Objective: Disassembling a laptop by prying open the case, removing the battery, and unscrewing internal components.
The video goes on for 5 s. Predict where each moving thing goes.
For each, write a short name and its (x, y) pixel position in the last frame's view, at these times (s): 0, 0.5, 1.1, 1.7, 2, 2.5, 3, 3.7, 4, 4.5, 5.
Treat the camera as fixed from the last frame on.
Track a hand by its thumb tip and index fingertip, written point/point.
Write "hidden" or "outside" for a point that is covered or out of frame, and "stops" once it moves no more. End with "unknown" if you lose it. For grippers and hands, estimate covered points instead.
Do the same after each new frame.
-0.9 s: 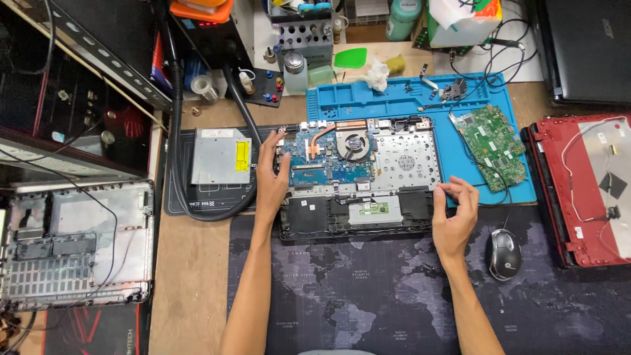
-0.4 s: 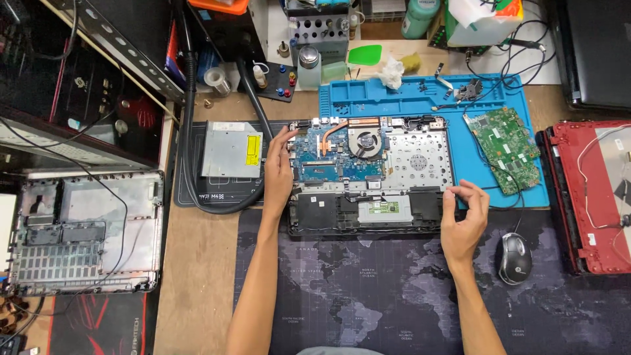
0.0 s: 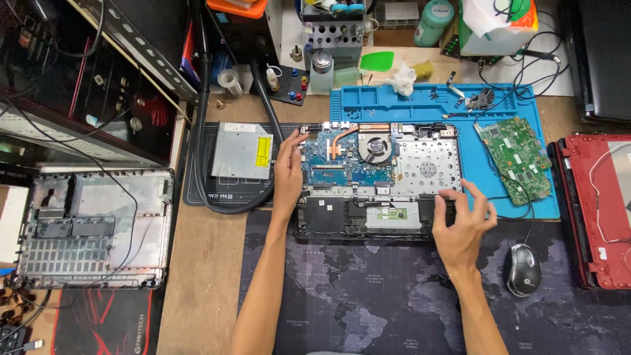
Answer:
black-handled precision screwdriver: hidden hidden (418, 105) (394, 129) (400, 128) (388, 130) (383, 132) (374, 135) stops
left hand: (295, 149)/(309, 135) (294, 149)/(307, 136) (298, 148)/(309, 134) (302, 147)/(310, 133) (302, 147)/(311, 134) (302, 148)/(310, 134) (303, 147)/(311, 135) (303, 148)/(311, 136) (298, 144)/(311, 136) (308, 148)/(314, 137) (342, 160)/(346, 149)
right hand: (438, 196)/(441, 194) (318, 88)/(303, 54) (423, 86)/(451, 59) (399, 119)/(416, 101) (409, 115)/(429, 96) (388, 123)/(406, 105) (375, 126)/(400, 112) (376, 125)/(383, 118) (377, 128)/(385, 120) (377, 131)/(387, 120) (378, 131)/(391, 112)

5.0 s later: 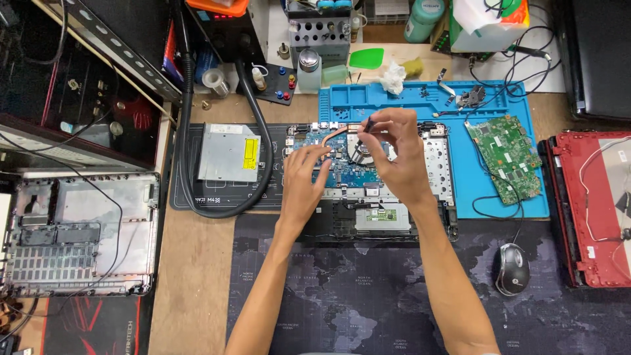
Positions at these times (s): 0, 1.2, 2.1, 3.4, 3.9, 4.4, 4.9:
black-handled precision screwdriver: (361, 140) (418, 112) (402, 109) (401, 112) (399, 113) (402, 111) (409, 106)
left hand: (329, 163)/(333, 151) (338, 167)/(348, 163) (338, 168)/(351, 169) (339, 168)/(352, 167) (344, 170)/(352, 167) (345, 169)/(352, 165) (343, 167)/(342, 157)
right hand: (362, 135)/(374, 116) (430, 104)/(454, 89) (406, 91)/(421, 85) (404, 98)/(419, 88) (401, 100)/(418, 90) (406, 99)/(428, 84) (425, 90)/(453, 77)

